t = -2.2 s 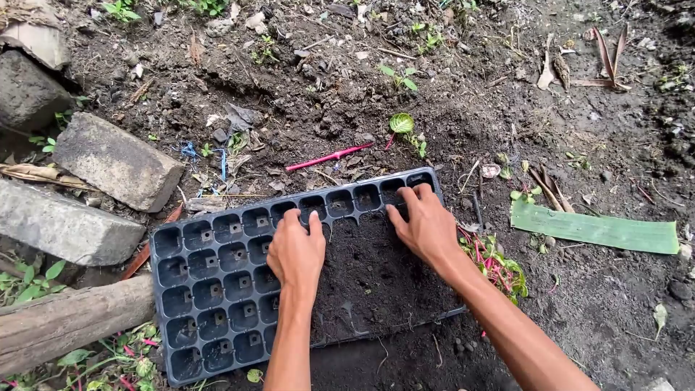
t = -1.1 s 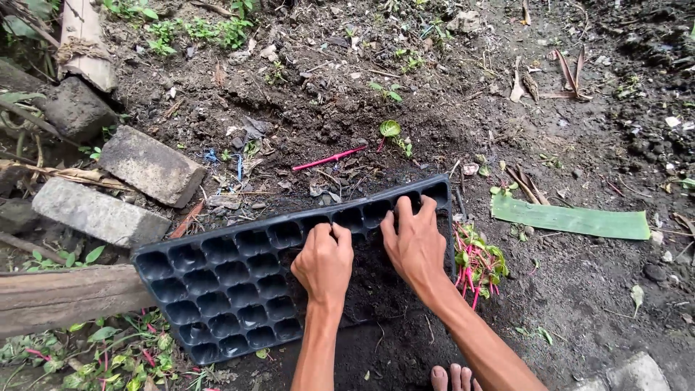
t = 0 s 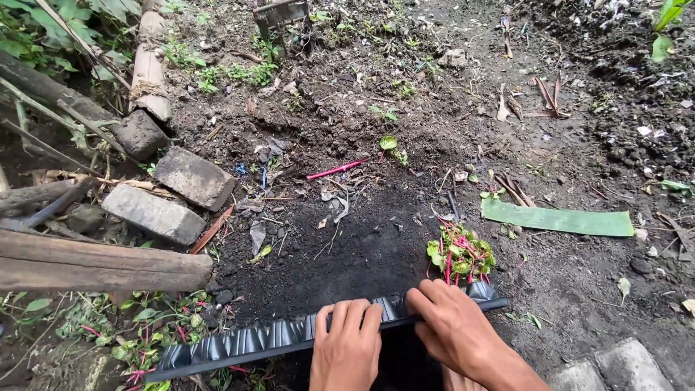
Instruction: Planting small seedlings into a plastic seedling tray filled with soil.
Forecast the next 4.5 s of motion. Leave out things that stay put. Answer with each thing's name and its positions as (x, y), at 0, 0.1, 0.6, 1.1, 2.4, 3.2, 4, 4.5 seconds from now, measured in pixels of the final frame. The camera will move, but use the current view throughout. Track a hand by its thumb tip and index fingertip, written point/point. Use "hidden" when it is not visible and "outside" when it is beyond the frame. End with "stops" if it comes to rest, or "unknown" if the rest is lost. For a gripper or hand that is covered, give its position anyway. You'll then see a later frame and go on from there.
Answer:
black plastic seedling tray: (326, 339) (327, 334) (359, 317) (359, 301) (343, 306) (325, 275) (332, 230) (329, 240)
left hand: (373, 330)/(379, 308) (370, 333)/(371, 313) (372, 329)/(370, 333) (368, 337)/(366, 318) (347, 353)/(351, 343) (339, 313)/(328, 303) (350, 281)/(349, 261) (324, 249)/(318, 251)
right hand: (427, 330)/(416, 311) (428, 326)/(417, 310) (429, 321)/(418, 304) (414, 309)/(420, 295) (435, 340)/(418, 297) (428, 285)/(415, 242) (398, 278)/(390, 264) (391, 243)/(396, 238)

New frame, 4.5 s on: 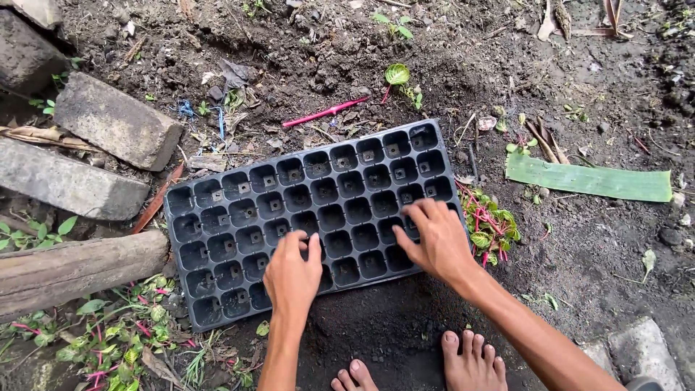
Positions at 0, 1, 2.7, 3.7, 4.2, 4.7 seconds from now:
left hand: (313, 238)/(305, 237) (316, 220)/(310, 232) (344, 285)/(347, 292) (322, 243)/(312, 232) (342, 245)/(329, 219) (333, 251)/(331, 226)
right hand: (399, 227)/(404, 217) (389, 198)/(402, 204) (423, 202)/(428, 202) (371, 234)/(367, 217) (358, 231)/(357, 209) (360, 234)/(361, 218)

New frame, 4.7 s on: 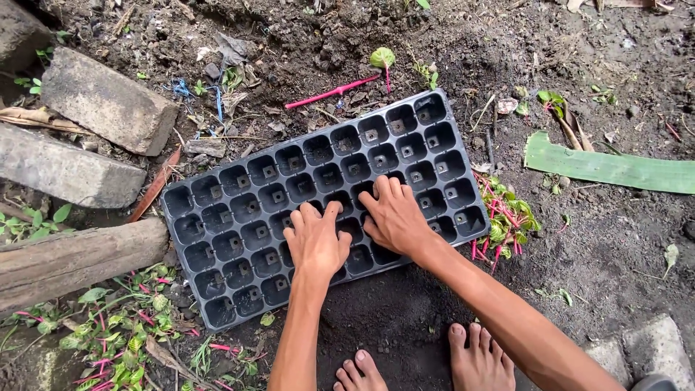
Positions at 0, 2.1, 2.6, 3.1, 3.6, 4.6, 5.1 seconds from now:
black plastic seedling tray: (326, 209) (334, 260) (304, 169) (312, 183) (326, 219) (322, 189) (315, 194)
left hand: (340, 234)/(338, 208) (358, 349)/(354, 350) (302, 218)/(285, 208) (346, 255)/(343, 243) (358, 292)/(353, 281) (341, 266)/(340, 247) (331, 307)/(318, 272)
right hand: (368, 217)/(370, 200) (488, 213)/(505, 196) (442, 197)/(438, 174) (407, 243)/(382, 228) (417, 273)/(396, 264) (412, 243)/(390, 227) (415, 273)/(416, 244)

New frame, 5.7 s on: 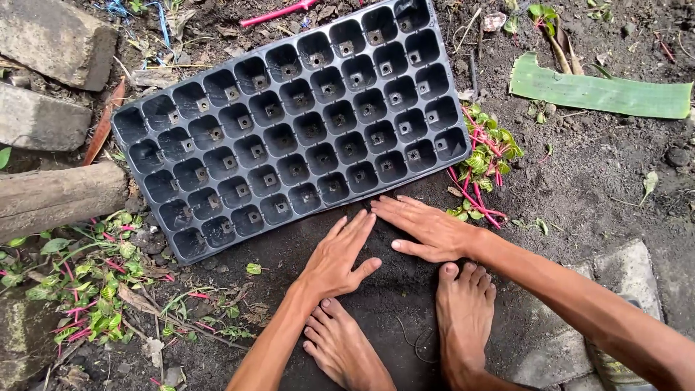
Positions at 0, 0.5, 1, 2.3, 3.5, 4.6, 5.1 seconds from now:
black plastic seedling tray: (293, 126) (293, 126) (293, 126) (306, 167) stops
left hand: (379, 262)/(374, 216) (366, 264)/(359, 219) (383, 309)/(379, 251) (302, 254)/(299, 246) (360, 304)/(368, 251) (332, 178)/(323, 150) (343, 219)/(340, 194)
right hand: (396, 243)/(374, 211) (388, 248)/(372, 212) (399, 292)/(379, 249) (408, 227)/(408, 219) (396, 295)/(369, 243) (355, 181)/(340, 150) (352, 202)/(342, 180)

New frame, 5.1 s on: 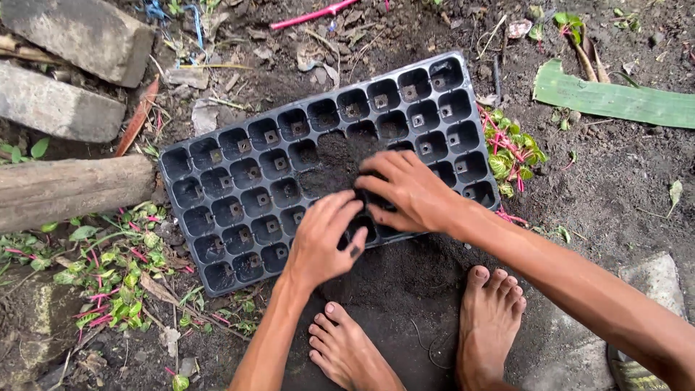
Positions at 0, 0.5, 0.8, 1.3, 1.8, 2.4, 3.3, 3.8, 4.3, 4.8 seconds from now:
left hand: (363, 229)/(361, 204) (350, 312)/(349, 273) (377, 311)/(374, 260) (370, 296)/(386, 253) (375, 289)/(385, 258) (382, 296)/(390, 262) (334, 162)/(332, 145) (379, 129)/(389, 110) (392, 168)/(408, 145) (399, 235)/(406, 211)
right hand: (371, 211)/(362, 188) (397, 310)/(384, 255) (393, 312)/(383, 247) (396, 298)/(386, 246) (405, 289)/(391, 250) (423, 292)/(395, 251) (364, 160)/(353, 140) (387, 141)/(379, 116) (412, 165)/(403, 146) (417, 236)/(405, 215)

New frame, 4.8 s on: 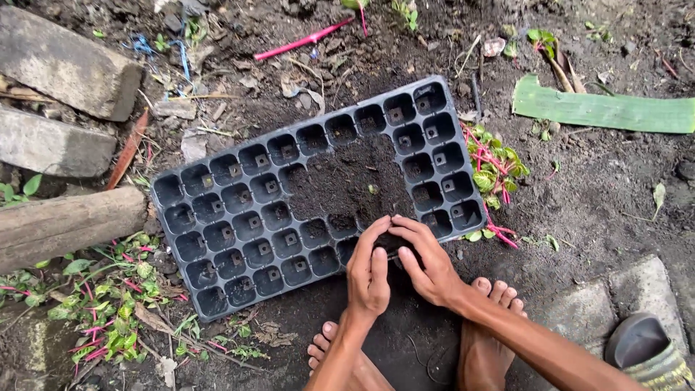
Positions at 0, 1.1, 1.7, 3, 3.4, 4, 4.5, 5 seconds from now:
left hand: (384, 254)/(391, 229) (396, 323)/(390, 272) (392, 311)/(393, 277) (329, 237)/(325, 216) (311, 243)/(319, 219) (353, 224)/(345, 210) (348, 243)/(346, 226) (318, 178)/(308, 160)
right hand: (404, 253)/(391, 232) (402, 322)/(393, 261) (403, 311)/(395, 265) (342, 244)/(334, 219) (338, 244)/(317, 225) (382, 223)/(378, 192) (362, 265)/(358, 217) (335, 206)/(340, 159)

